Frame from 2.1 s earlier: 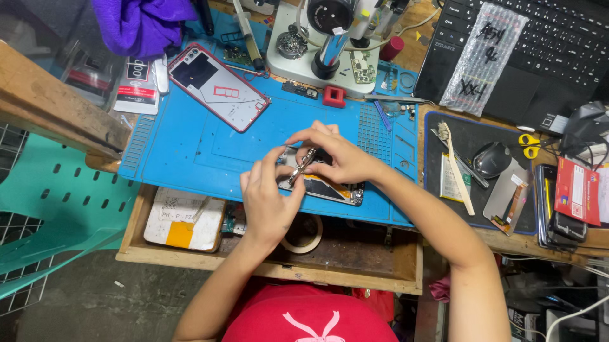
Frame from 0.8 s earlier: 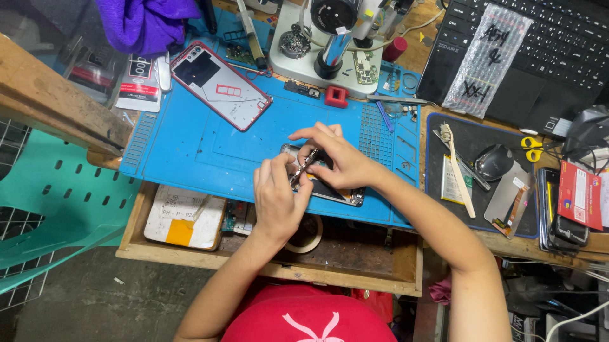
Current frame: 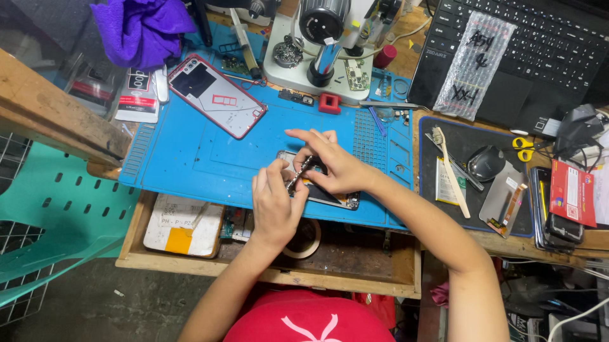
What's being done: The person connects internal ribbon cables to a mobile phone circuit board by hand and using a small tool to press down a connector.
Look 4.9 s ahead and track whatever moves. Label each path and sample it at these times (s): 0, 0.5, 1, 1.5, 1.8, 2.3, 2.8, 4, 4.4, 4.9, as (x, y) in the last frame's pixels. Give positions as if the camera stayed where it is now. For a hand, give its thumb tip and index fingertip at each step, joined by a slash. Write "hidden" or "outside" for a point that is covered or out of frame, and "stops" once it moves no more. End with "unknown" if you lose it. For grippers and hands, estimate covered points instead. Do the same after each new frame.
left hand: (302, 183)/(289, 162) (302, 185)/(287, 162) (300, 183)/(284, 163) (300, 185)/(288, 165) (299, 181)/(285, 165) (300, 182)/(292, 172) (295, 183)/(285, 167) (297, 187)/(288, 184) (294, 187)/(286, 183) (296, 191)/(282, 175)
right hand: (311, 178)/(288, 133) (312, 177)/(289, 132) (310, 176)/(290, 131) (310, 176)/(289, 133) (308, 177)/(289, 132) (306, 179)/(284, 147) (308, 178)/(286, 152) (304, 182)/(284, 154) (306, 182)/(283, 153) (303, 184)/(288, 159)

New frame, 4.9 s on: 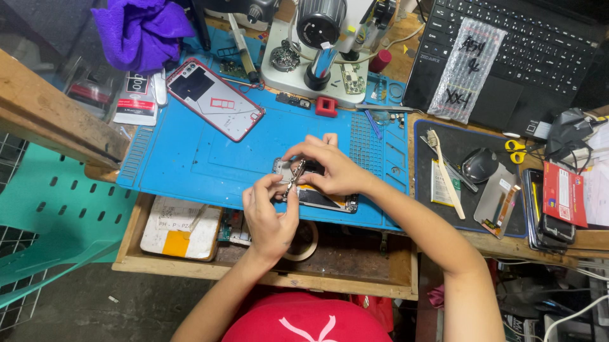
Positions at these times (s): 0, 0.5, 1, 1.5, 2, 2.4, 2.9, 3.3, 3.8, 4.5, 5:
phone circuit board: (294, 178) (294, 178) (294, 177) (287, 176) (281, 177) (281, 178) (281, 184) (282, 184) (282, 182) (280, 182) (282, 173)
left hand: (294, 192)/(280, 175) (297, 188)/(283, 167) (296, 186)/(284, 168) (288, 180)/(278, 173) (283, 184)/(270, 170) (286, 189)/(270, 155) (282, 210)/(281, 165) (285, 209)/(280, 161) (282, 215)/(278, 158) (271, 203)/(276, 164) (271, 189)/(272, 159)
right hand: (301, 185)/(286, 161) (302, 183)/(285, 155) (304, 181)/(286, 153) (308, 173)/(309, 148) (311, 201)/(308, 169) (319, 220)/(313, 169) (320, 219)/(316, 173) (317, 219)/(315, 176) (308, 219)/(295, 188) (303, 225)/(287, 200) (306, 216)/(289, 192)

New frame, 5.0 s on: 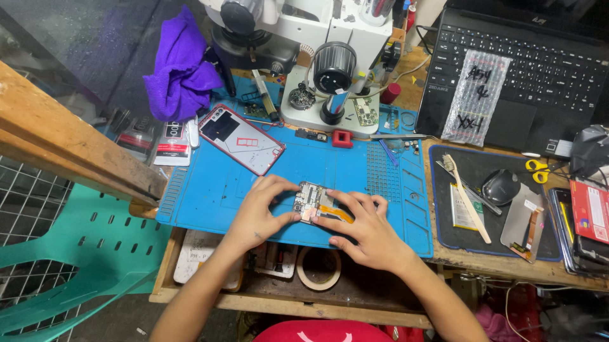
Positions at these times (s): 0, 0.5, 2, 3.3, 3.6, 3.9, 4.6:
left hand: (298, 218)/(297, 190) (297, 211)/(295, 191) (299, 224)/(313, 182) (295, 222)/(310, 180) (301, 219)/(311, 178) (305, 210)/(322, 176) (305, 205)/(320, 179)
right hand: (332, 242)/(315, 220) (329, 238)/(313, 214) (322, 205)/(321, 200) (324, 193)/(324, 180) (321, 193)/(323, 182) (321, 192)/(324, 183) (321, 186)/(323, 183)

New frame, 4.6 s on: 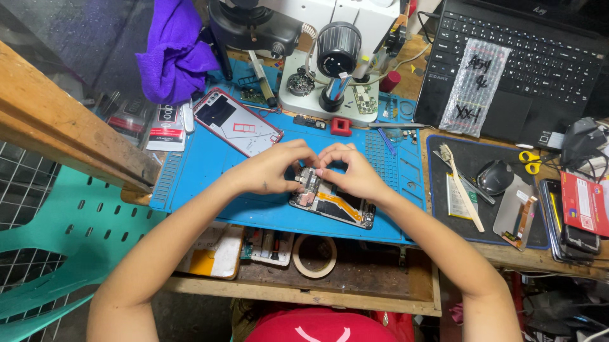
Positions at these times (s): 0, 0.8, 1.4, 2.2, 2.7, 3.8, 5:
left hand: (302, 194)/(317, 167) (298, 194)/(309, 170) (289, 210)/(310, 170) (289, 212)/(305, 191) (290, 211)/(308, 188) (290, 214)/(304, 197) (291, 213)/(310, 187)
right hand: (318, 174)/(320, 172) (317, 175)/(322, 173) (317, 177)/(320, 173) (325, 191)/(327, 179) (320, 200)/(321, 191) stops

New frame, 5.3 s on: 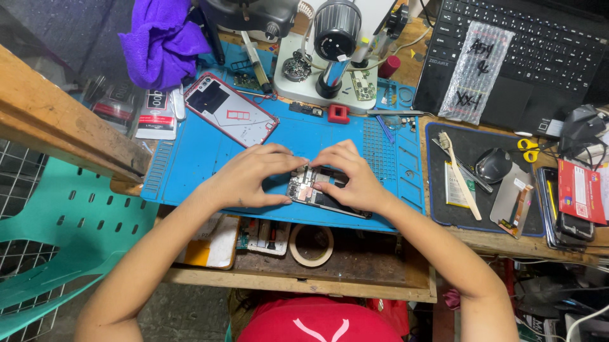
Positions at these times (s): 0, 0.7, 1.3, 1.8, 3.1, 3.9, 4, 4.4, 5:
left hand: (286, 204)/(306, 162) (283, 196)/(290, 172) (284, 188)/(288, 178) (285, 190)/(289, 177) (276, 200)/(291, 183) (278, 198)/(293, 179) (276, 198)/(292, 179) (278, 191)/(291, 174) (291, 184)/(299, 172)
right hand: (317, 188)/(314, 166) (320, 181)/(308, 170) (324, 180)/(308, 171) (328, 182)/(307, 170) (317, 197)/(305, 189) (324, 197)/(301, 186) (324, 198)/(301, 187) (326, 193)/(302, 185) (326, 190)/(308, 179)

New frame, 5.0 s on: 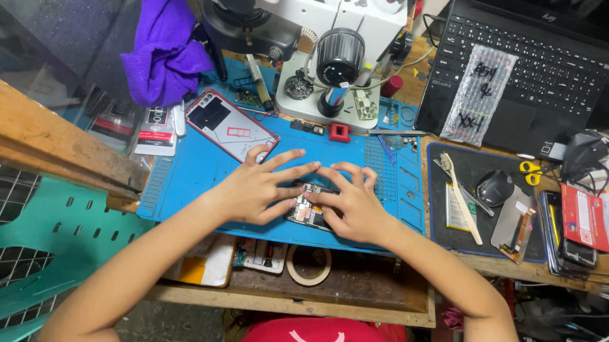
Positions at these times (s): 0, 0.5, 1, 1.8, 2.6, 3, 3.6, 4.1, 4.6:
left hand: (291, 206)/(300, 193) (293, 204)/(295, 190) (297, 206)/(319, 164) (299, 204)/(308, 182) (302, 206)/(307, 187) (306, 208)/(308, 185) (305, 206)/(309, 187) (312, 204)/(315, 180) (311, 202)/(313, 180)
right hand: (327, 212)/(309, 201) (336, 213)/(313, 206) (338, 206)/(317, 209) (324, 219)/(318, 211) (320, 216)/(318, 208) (322, 217)/(317, 210) (338, 216)/(319, 209) (336, 218)/(319, 210) (341, 222)/(323, 208)

